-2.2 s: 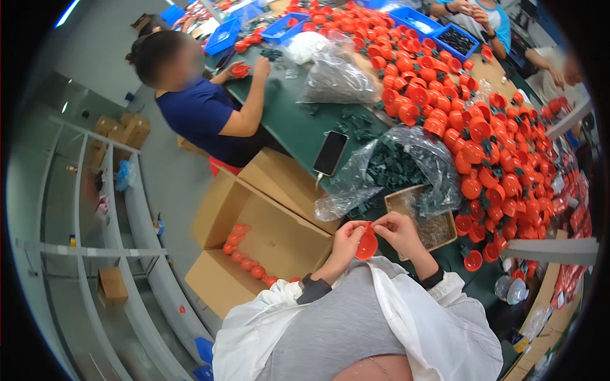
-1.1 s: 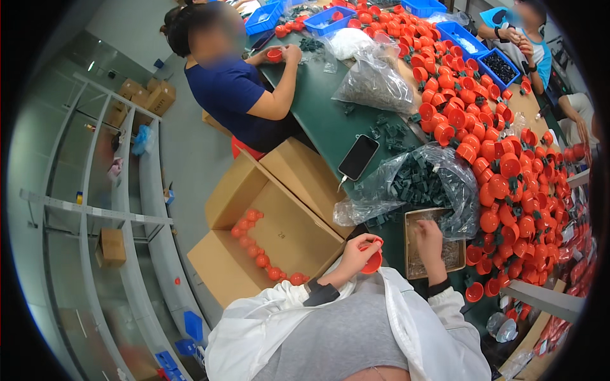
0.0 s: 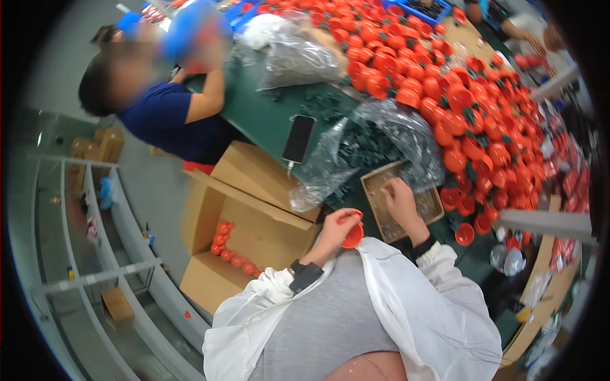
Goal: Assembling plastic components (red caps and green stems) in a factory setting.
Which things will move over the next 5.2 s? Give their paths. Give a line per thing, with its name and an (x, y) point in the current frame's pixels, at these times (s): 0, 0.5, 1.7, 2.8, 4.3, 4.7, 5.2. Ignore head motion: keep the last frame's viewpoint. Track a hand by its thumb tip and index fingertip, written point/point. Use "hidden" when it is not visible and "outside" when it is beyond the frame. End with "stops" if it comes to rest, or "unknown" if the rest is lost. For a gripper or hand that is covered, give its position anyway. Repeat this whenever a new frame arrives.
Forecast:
red plastic cup: (351, 231) (351, 234) (375, 221) (337, 212) (350, 228) (349, 227) (344, 217)
left hand: (358, 217)/(360, 215) (354, 218)/(358, 216) (376, 201)/(382, 200) (326, 199)/(340, 190) (336, 207)/(357, 209) (334, 208)/(353, 209) (331, 199)/(350, 203)
right hand: (386, 193)/(387, 190) (383, 204)/(384, 200) (390, 209)/(390, 202) (372, 168)/(375, 159) (371, 218)/(360, 197) (368, 220)/(356, 200) (362, 220)/(350, 205)

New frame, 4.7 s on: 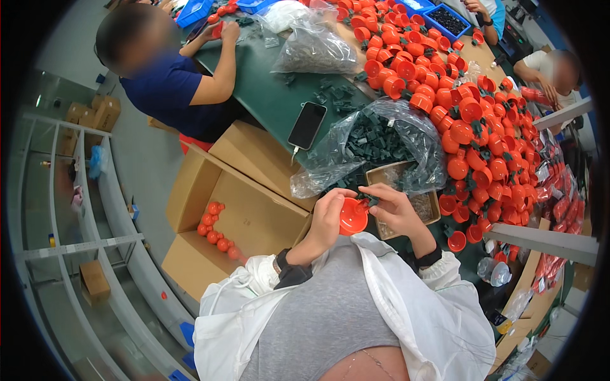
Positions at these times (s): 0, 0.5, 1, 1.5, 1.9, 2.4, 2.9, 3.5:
red plastic cup: (352, 216) (346, 206) (336, 202) (352, 166) hidden hidden hidden hidden
dark green plastic stem: (369, 199) (364, 199) (358, 201) (371, 168) hidden hidden hidden hidden
red plastic cup: (234, 252) (234, 252) (234, 252) (234, 252) (234, 252) (251, 239) (279, 217) (347, 222)
left hand: (339, 195)/(356, 199) (334, 186)/(352, 193) (353, 209)/(340, 196) (294, 209)/(288, 197) (246, 235)/(241, 237) (245, 243)/(243, 245) (264, 209)/(280, 200) (338, 207)/(348, 201)
right hand: (371, 211)/(361, 189) (364, 211)/(355, 193) (357, 214)/(351, 197) (374, 175)/(367, 163) (394, 186)/(394, 183) (391, 191)/(392, 188) (378, 186)/(380, 182) (365, 202)/(362, 198)

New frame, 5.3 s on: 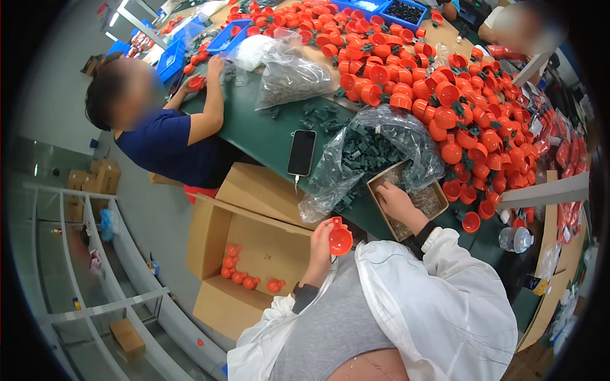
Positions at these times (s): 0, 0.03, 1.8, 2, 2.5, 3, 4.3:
red plastic cup: (339, 240) (339, 241) (335, 217) (353, 229) (352, 237) (362, 237) (383, 227)
left hand: (328, 224)/(335, 219) (329, 225)/(336, 219) (328, 203)/(337, 193) (346, 215)/(354, 205) (346, 223)/(356, 216) (358, 221)/(367, 216) (388, 203)/(396, 212)
right hand: (381, 195)/(379, 192) (381, 196)/(379, 193) (388, 197)/(387, 196) (387, 201)/(388, 199) (394, 206)/(393, 203) (389, 201)/(391, 198) (403, 205)/(400, 202)

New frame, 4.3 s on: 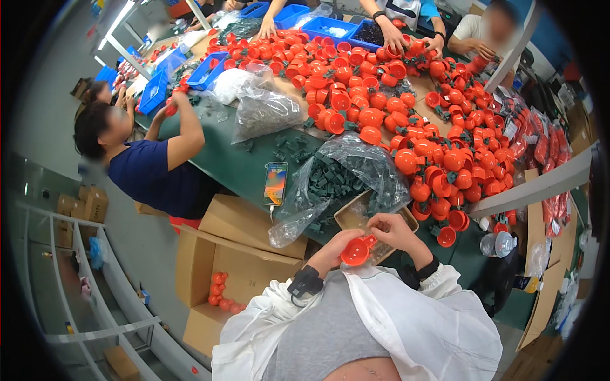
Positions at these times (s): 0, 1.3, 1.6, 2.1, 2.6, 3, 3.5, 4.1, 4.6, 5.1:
red plastic cup: (356, 251) (346, 241) (348, 246) (330, 244) (330, 240) (346, 235) (352, 234) stops
dark green plastic stem: hidden hidden hidden hidden (362, 195) (382, 205) (384, 198) (366, 216) (366, 217) (365, 222)
left hand: (359, 229)/(368, 236) (338, 225)/(346, 221) (340, 230)/(348, 224) (322, 231)/(329, 220) (320, 229)/(332, 220) (335, 220)/(350, 213) (340, 221)/(358, 213) (334, 220)/(354, 219) stops
right hand: (374, 230)/(371, 226) (357, 226)/(357, 220) (358, 229)/(360, 224) (345, 194)/(344, 189) (356, 194)/(353, 192) (391, 200)/(382, 196) (394, 194)/(389, 191) (372, 223)/(365, 206) (371, 227)/(362, 212) (367, 229)/(357, 217)

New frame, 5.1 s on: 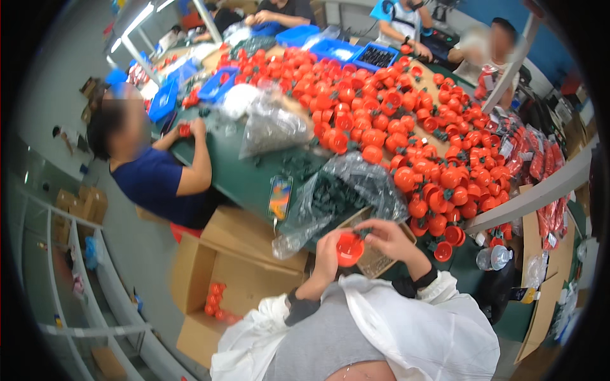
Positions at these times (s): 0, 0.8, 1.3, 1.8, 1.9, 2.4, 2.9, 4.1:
red plastic cup: (349, 249) (292, 219) (310, 251) (330, 238) (348, 237) (354, 232) (333, 225) hidden
left hand: (334, 234)/(349, 233) (279, 206)/(289, 198) (318, 254)/(317, 236) (347, 249)/(340, 221) (361, 246)/(356, 213) (372, 243)/(367, 218) (341, 228)/(340, 210) (216, 270)/(216, 270)
right hand: (364, 239)/(356, 228) (307, 213)/(298, 206) (327, 254)/(321, 243) (351, 245)/(346, 230) (365, 241)/(362, 224) (374, 240)/(373, 222) (356, 225)/(349, 216) (379, 234)/(377, 228)

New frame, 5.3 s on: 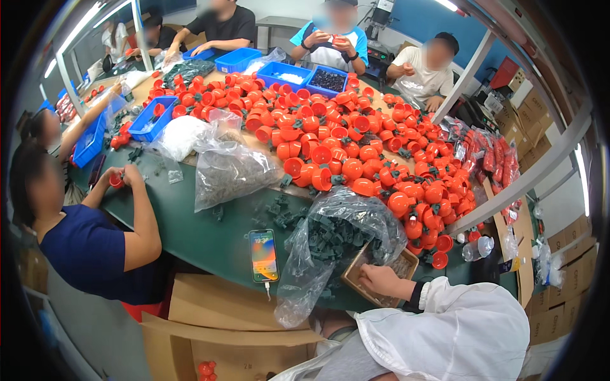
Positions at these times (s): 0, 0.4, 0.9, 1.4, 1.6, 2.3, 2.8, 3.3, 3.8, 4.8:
red plastic cup: hidden hidden (200, 371) (313, 326) (323, 331) (350, 326) (357, 323) (358, 322) (350, 326) (363, 324)
left hand: (204, 349)/(206, 344) (198, 363)/(200, 355) (188, 372)/(192, 358) (290, 320)/(307, 310) (297, 323)/(320, 316) (335, 316)/(346, 313) (348, 310)/(354, 309) (351, 311)/(359, 312) (340, 320)/(343, 314) (349, 312)/(349, 305)
right hand: (362, 280)/(364, 273) (360, 279)/(359, 271) (347, 146)/(334, 134) (344, 263)/(339, 260) (356, 275)/(353, 268) (350, 267)/(349, 263) (360, 278)/(358, 275) (361, 279)/(363, 275) (357, 280)/(354, 277) (366, 306)/(363, 303)

